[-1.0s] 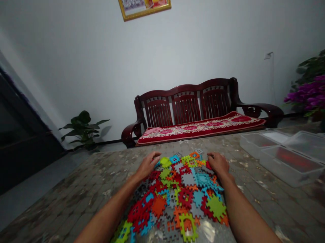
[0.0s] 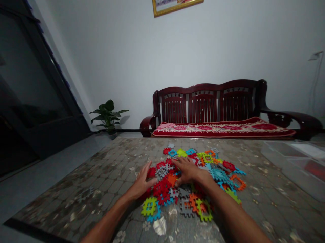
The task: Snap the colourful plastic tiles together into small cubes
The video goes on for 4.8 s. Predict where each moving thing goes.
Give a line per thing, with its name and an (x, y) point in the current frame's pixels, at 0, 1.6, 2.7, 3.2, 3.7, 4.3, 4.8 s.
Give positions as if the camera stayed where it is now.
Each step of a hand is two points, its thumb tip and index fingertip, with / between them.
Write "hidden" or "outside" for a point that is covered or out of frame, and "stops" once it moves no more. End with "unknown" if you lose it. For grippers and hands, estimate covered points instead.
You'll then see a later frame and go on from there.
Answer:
pile of colourful plastic tiles: (190, 181) (204, 178) (198, 174) (196, 172) (198, 171) (195, 172) (197, 175)
left hand: (155, 180)/(151, 163) (174, 162)/(170, 151) (209, 228)/(212, 194) (209, 197)/(212, 176) (215, 197)/(210, 170) (213, 181)/(215, 163) (191, 160)/(195, 149)
right hand: (176, 189)/(170, 161) (175, 149)/(171, 156) (235, 157)/(228, 161) (225, 156)/(222, 158) unknown

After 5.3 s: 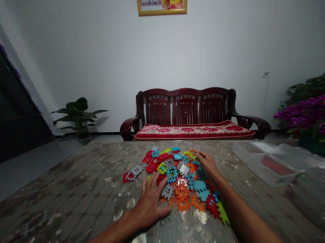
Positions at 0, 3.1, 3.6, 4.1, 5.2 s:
pile of colourful plastic tiles: (179, 178) (175, 171) (175, 170) (176, 172) (177, 173)
left hand: (167, 207)/(167, 178) (143, 168)/(141, 162) (144, 163)/(143, 157) (147, 159)/(146, 153) (155, 171)/(157, 165)

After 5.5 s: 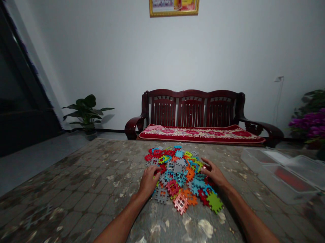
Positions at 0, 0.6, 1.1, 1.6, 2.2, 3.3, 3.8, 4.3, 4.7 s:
left hand: (158, 173)/(161, 170) (158, 170)/(160, 172) (160, 172)/(162, 173) (160, 170)/(163, 171) (150, 165)/(152, 160) (158, 153)/(153, 151) unknown
right hand: (200, 168)/(199, 159) (197, 169)/(197, 164) (200, 159)/(200, 157) (191, 159)/(188, 155) (208, 166)/(204, 164) stops

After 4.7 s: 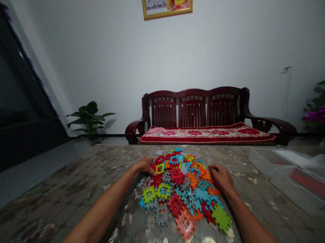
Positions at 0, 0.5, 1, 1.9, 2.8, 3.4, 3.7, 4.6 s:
left hand: (153, 176)/(154, 162) (155, 175)/(156, 169) (159, 175)/(158, 168) unknown
right hand: (213, 169)/(208, 167) (213, 170)/(208, 167) (213, 169)/(208, 167) (213, 169)/(208, 167) (213, 169)/(208, 166) (201, 169)/(199, 166) unknown

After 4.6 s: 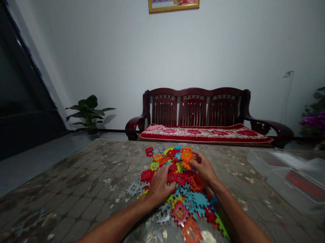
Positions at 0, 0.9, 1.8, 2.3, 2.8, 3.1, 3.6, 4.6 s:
left hand: (172, 182)/(174, 165) (153, 153)/(150, 149) (154, 149)/(151, 152) (161, 149)/(158, 149) (162, 152)/(157, 152) (162, 154)/(157, 153) (162, 157)/(162, 155) (181, 159)/(180, 163)
right hand: (190, 160)/(190, 151) (209, 165)/(205, 163) (209, 166)/(205, 163) (209, 166)/(205, 164) (209, 166)/(204, 164) (209, 165)/(204, 164) (209, 165)/(204, 163) (193, 164)/(189, 163)

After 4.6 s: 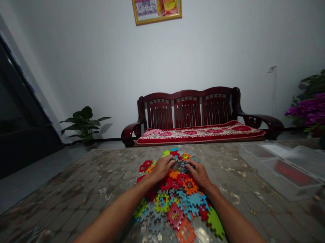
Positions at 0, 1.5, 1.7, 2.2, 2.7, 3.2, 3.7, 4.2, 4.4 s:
left hand: (175, 161)/(173, 165) (135, 176)/(134, 172) (140, 169)/(139, 165) (134, 177)/(135, 168) (135, 180)/(133, 176) (135, 179)/(134, 176) (135, 179)/(135, 176) stops
right hand: (186, 165)/(182, 164) (192, 166)/(189, 164) (193, 167)/(189, 164) (193, 160)/(190, 160) (201, 170)/(196, 164) (202, 174)/(198, 168) (203, 174)/(199, 167) (202, 171)/(201, 169) (202, 170)/(201, 168)

